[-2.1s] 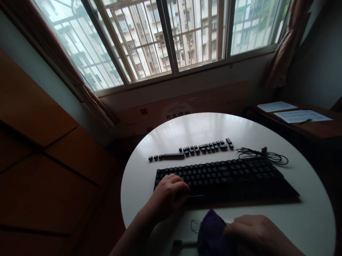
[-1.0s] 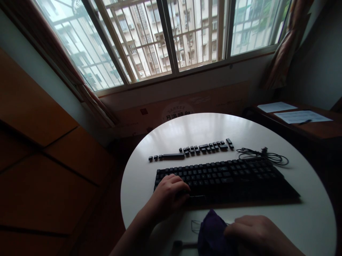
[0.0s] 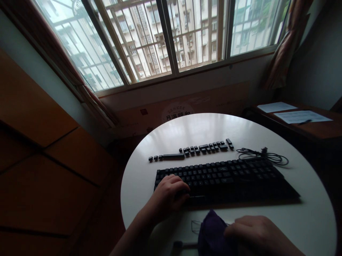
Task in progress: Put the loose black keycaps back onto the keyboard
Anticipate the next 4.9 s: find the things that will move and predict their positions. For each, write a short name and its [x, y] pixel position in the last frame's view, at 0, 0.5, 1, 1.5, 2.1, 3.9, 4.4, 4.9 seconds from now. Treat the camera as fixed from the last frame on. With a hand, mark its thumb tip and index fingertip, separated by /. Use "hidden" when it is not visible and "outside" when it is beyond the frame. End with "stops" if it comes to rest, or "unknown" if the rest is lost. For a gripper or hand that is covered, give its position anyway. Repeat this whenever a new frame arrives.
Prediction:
small black keycap: [181, 151] [181, 151] [181, 151] [181, 151] [181, 151] [181, 151] [180, 148] [174, 148]
left hand: [185, 196]/[188, 193] [183, 189]/[185, 187] [186, 191]/[187, 190] [188, 193]/[188, 193] [188, 195]/[187, 195] [179, 147]/[180, 146] [181, 151]/[181, 150] [176, 150]/[176, 149]

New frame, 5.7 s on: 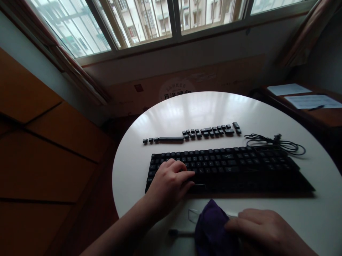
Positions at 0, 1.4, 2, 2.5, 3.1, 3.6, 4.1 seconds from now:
left hand: [191, 182]/[195, 175] [190, 181]/[194, 173] [184, 172]/[189, 166] [189, 178]/[194, 171] [190, 181]/[195, 172] [198, 186]/[201, 182] [193, 183]/[201, 192]

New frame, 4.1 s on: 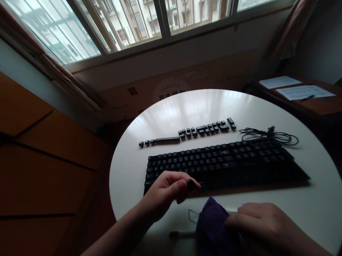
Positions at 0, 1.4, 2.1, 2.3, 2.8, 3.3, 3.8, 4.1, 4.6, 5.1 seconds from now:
small black keycap: [191, 186] [191, 188] [192, 173] hidden hidden hidden hidden hidden hidden hidden
left hand: [189, 183]/[198, 191] [195, 193]/[190, 189] [155, 162]/[153, 169] [171, 173]/[170, 177] [188, 185]/[186, 185] [174, 168]/[175, 170] [170, 165]/[171, 167] stops
right hand: [243, 227]/[229, 230] [195, 203]/[191, 195] [198, 177]/[187, 168] [199, 179]/[188, 159] [200, 184]/[187, 156] [198, 181]/[193, 176] [192, 179]/[193, 182] [191, 180]/[192, 186] stops

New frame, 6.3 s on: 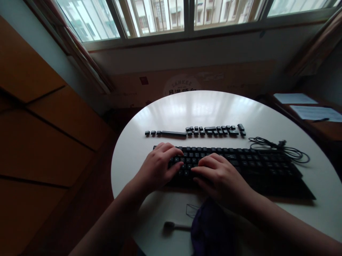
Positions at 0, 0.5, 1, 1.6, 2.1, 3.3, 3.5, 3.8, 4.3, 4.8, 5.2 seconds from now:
wire keycap puller with black handle: [192, 211] [192, 211] [192, 211] [192, 211] [192, 211] [203, 209] [207, 199] [189, 179] [195, 165] [216, 164] [212, 166]
left hand: [180, 163]/[182, 157] [185, 182]/[191, 157] [185, 183]/[191, 157] [185, 182]/[191, 158] [186, 182]/[191, 158] [187, 204]/[185, 208] [185, 195]/[185, 197] [178, 180]/[179, 182] [178, 181]/[177, 165] [177, 168]/[170, 174] [179, 169]/[173, 175]
right hand: [197, 177]/[192, 174] [196, 177]/[194, 177] [198, 176]/[196, 180] [199, 178]/[196, 180] [195, 177]/[195, 178] [222, 235]/[216, 237] [224, 236]/[216, 234] [221, 221]/[212, 202] [199, 171]/[201, 171] [204, 168]/[206, 172] [196, 174]/[198, 176]

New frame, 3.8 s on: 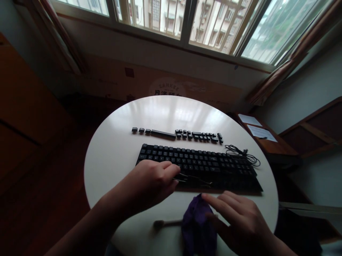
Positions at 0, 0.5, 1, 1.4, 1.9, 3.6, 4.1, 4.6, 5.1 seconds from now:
small black keycap: hidden hidden hidden hidden hidden hidden [185, 179] [187, 171] hidden
wire keycap puller with black handle: [181, 178] [190, 164] [205, 164] [202, 166] [203, 168] [209, 173] [216, 187] [222, 189] [223, 176]
left hand: [172, 178]/[172, 180] [178, 178]/[176, 163] [169, 167]/[162, 174] [171, 169]/[163, 174] [171, 170]/[163, 174] [174, 175]/[167, 172] [185, 186]/[188, 180] [182, 176]/[183, 170] [180, 175]/[178, 171]
right hand: [209, 213]/[203, 197] [194, 169]/[195, 169] [197, 167]/[197, 171] [190, 172]/[189, 175] [189, 174]/[190, 177] [199, 174]/[198, 174] [211, 190]/[203, 191] [214, 196]/[205, 186] [213, 182]/[222, 186]

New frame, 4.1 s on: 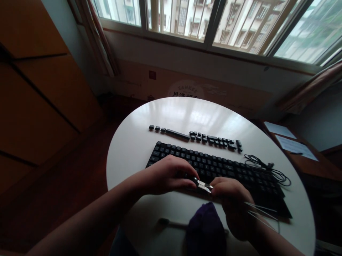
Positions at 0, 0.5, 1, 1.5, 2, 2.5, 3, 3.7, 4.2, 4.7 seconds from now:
small black keycap: [196, 181] [200, 174] hidden hidden hidden hidden hidden hidden hidden [196, 174]
wire keycap puller with black handle: [230, 198] [239, 201] [241, 186] [228, 205] stops
left hand: [195, 188]/[199, 183] [194, 178]/[195, 172] [191, 177]/[190, 172] [189, 170]/[191, 166] [193, 178]/[194, 173] [193, 174]/[194, 171] [194, 175]/[194, 172] [196, 175]/[197, 169] [194, 177]/[194, 175] [178, 155]/[187, 157]
right hand: [225, 199]/[214, 198] [227, 207]/[218, 193] [227, 191]/[237, 198] [227, 214]/[237, 219] [228, 214]/[237, 219] [228, 213]/[236, 217] [229, 213]/[236, 216] [229, 212]/[235, 216] [228, 210]/[234, 215] [230, 213]/[235, 216]

